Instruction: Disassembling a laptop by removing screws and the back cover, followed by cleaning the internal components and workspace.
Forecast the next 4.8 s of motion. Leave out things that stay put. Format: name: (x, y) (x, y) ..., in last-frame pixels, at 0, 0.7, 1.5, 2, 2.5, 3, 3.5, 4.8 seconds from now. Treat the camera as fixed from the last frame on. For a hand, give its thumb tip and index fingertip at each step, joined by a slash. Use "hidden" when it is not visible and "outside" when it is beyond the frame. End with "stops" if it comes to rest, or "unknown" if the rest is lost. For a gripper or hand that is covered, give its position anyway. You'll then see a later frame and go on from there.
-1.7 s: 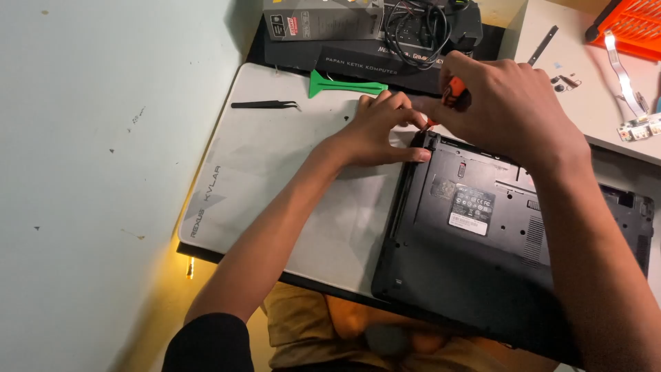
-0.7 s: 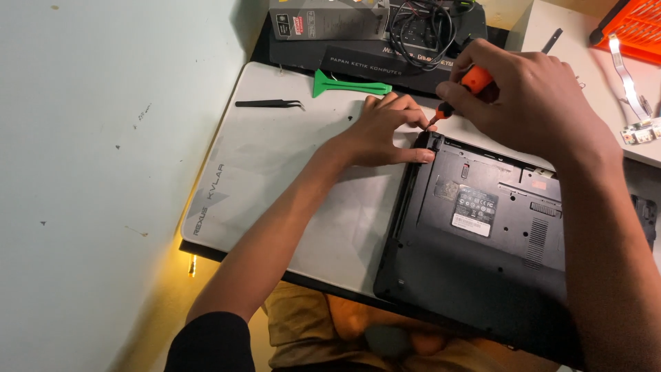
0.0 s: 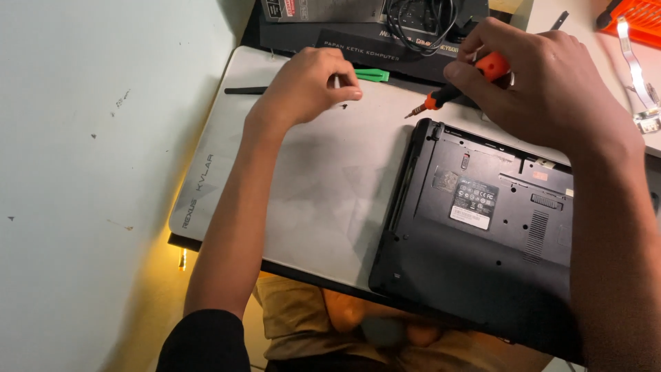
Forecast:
orange and black screwdriver: (461, 85) (493, 87) hidden hidden outside outside outside (631, 161)
black Acer laptop: (511, 238) (511, 238) (511, 238) (511, 238) (511, 238) (556, 259) (513, 251) (533, 258)
left hand: (358, 93)/(353, 98) (416, 139)/(417, 112) (420, 138)/(431, 121) (434, 141)/(435, 122) (435, 148)/(424, 126) (533, 192)/(523, 141) (487, 209)/(487, 147) (628, 233)/(608, 178)
right hand: (453, 71)/(466, 66) (488, 66)/(502, 72) unknown

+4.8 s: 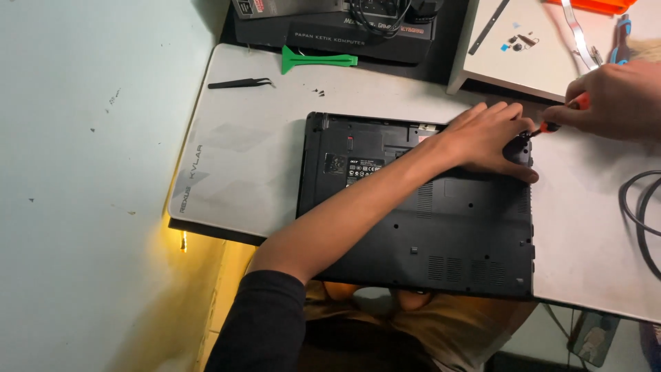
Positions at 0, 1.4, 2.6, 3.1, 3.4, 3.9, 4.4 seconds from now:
orange and black screwdriver: (563, 115) (552, 114) (542, 125) (549, 115) (549, 112) (541, 112) (565, 105)
left hand: (538, 183)/(532, 133) (528, 170)/(524, 137) (526, 172)/(520, 140) stops
right hand: (544, 116)/(585, 120) (537, 114)/(556, 100) (543, 99)/(566, 111) (519, 111)/(556, 103) (520, 109)/(561, 104) (516, 115)/(552, 103) (556, 110)/(579, 101)

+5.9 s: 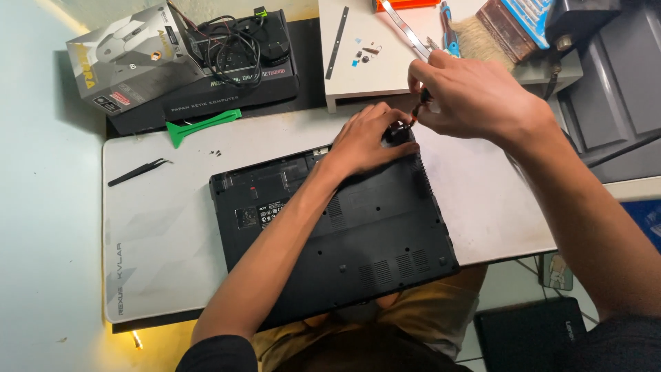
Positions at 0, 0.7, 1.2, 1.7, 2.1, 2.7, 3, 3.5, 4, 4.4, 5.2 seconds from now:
orange and black screwdriver: (420, 103) (428, 99) (443, 83) (451, 105) (454, 116) (424, 130) (421, 123) (436, 119) (428, 119) (418, 123) (418, 125)
small black screw: hidden (408, 130) (398, 108) (327, 126) (280, 138) (210, 156) (210, 156) (210, 156) (210, 156) (210, 156) hidden
left hand: (418, 147)/(412, 124) (420, 148)/(411, 127) (396, 117)/(402, 121) (221, 144)/(226, 143) (218, 144)/(221, 138) (418, 195)/(417, 130) (418, 194)/(416, 135) (422, 189)/(407, 127) stops
right hand: (410, 105)/(424, 89) (417, 103)/(437, 92) (443, 76)/(455, 63) (461, 92)/(464, 90) (456, 102)/(465, 105) (416, 128)/(427, 121) (401, 124)/(435, 120) (423, 123)/(440, 112) (412, 125)/(427, 116) (403, 112)/(436, 116) (407, 128)/(448, 127)

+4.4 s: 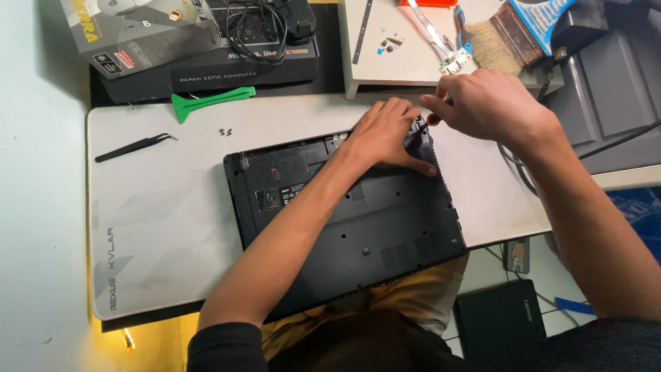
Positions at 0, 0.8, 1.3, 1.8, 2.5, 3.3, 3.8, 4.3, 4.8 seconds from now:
orange and black screwdriver: (437, 113) (436, 115) (437, 109) (438, 110) (448, 93) (433, 112) (433, 110) (440, 107) (445, 103)
left hand: (434, 175)/(421, 121) (432, 173)/(421, 118) (432, 172)/(424, 115) (432, 173)/(423, 114) (436, 122)/(434, 117) (420, 100)/(431, 116) (420, 95)/(428, 117) (424, 97)/(429, 121) (427, 94)/(429, 116)
right hand: (426, 101)/(452, 107) (427, 117)/(464, 118) (426, 121)/(451, 116) (429, 123)/(444, 115) (430, 91)/(462, 105) (422, 88)/(450, 102) (425, 104)/(442, 102) (429, 114)/(432, 98) (430, 111)/(437, 93)

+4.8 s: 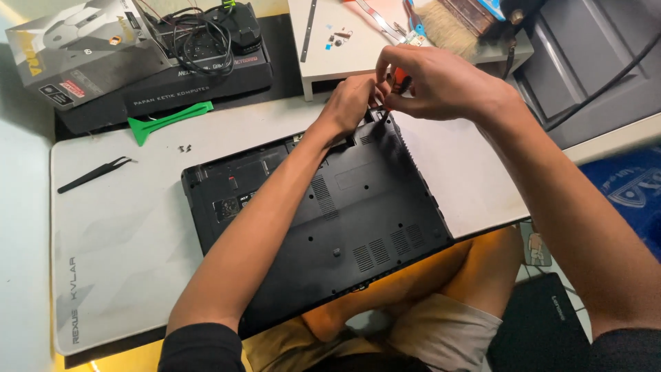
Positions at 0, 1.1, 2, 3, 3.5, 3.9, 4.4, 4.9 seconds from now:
orange and black screwdriver: (398, 86) (396, 91) (402, 93) (399, 93) (397, 94) (399, 92) (395, 92) (422, 79)
left hand: (376, 80)/(387, 104) (364, 102)/(389, 106) (369, 100)/(387, 104) (369, 99)/(384, 103) (369, 99)/(382, 102) (370, 98)/(383, 103) (370, 99)/(385, 103) (377, 102)/(389, 105)
right hand: (383, 97)/(388, 78) (382, 91)/(378, 80) (379, 100)/(409, 89) (375, 99)/(405, 84) (392, 106)/(392, 83) (382, 96)/(401, 79) (390, 102)/(395, 82) (405, 82)/(425, 69)

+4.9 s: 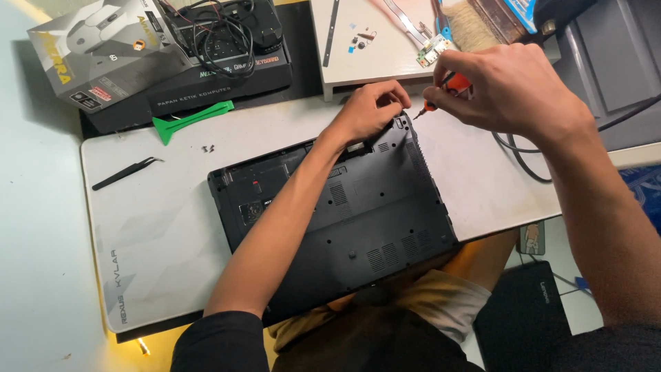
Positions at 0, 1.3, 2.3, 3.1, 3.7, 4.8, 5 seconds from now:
orange and black screwdriver: (445, 91) (473, 163) (470, 199) (444, 198) (491, 232) (471, 244) (470, 246)
left hand: (397, 106)/(409, 110) (198, 148)/(204, 137) (431, 178)/(422, 176) (429, 178)/(417, 174) (429, 175)/(420, 174) (452, 220)/(447, 209) (450, 204)/(437, 201)
right hand: (428, 94)/(449, 80) (483, 152)/(485, 156) (460, 197)/(472, 192) (437, 204)/(451, 191) (478, 240)/(489, 226) (455, 253)/(453, 211) (469, 248)/(477, 239)

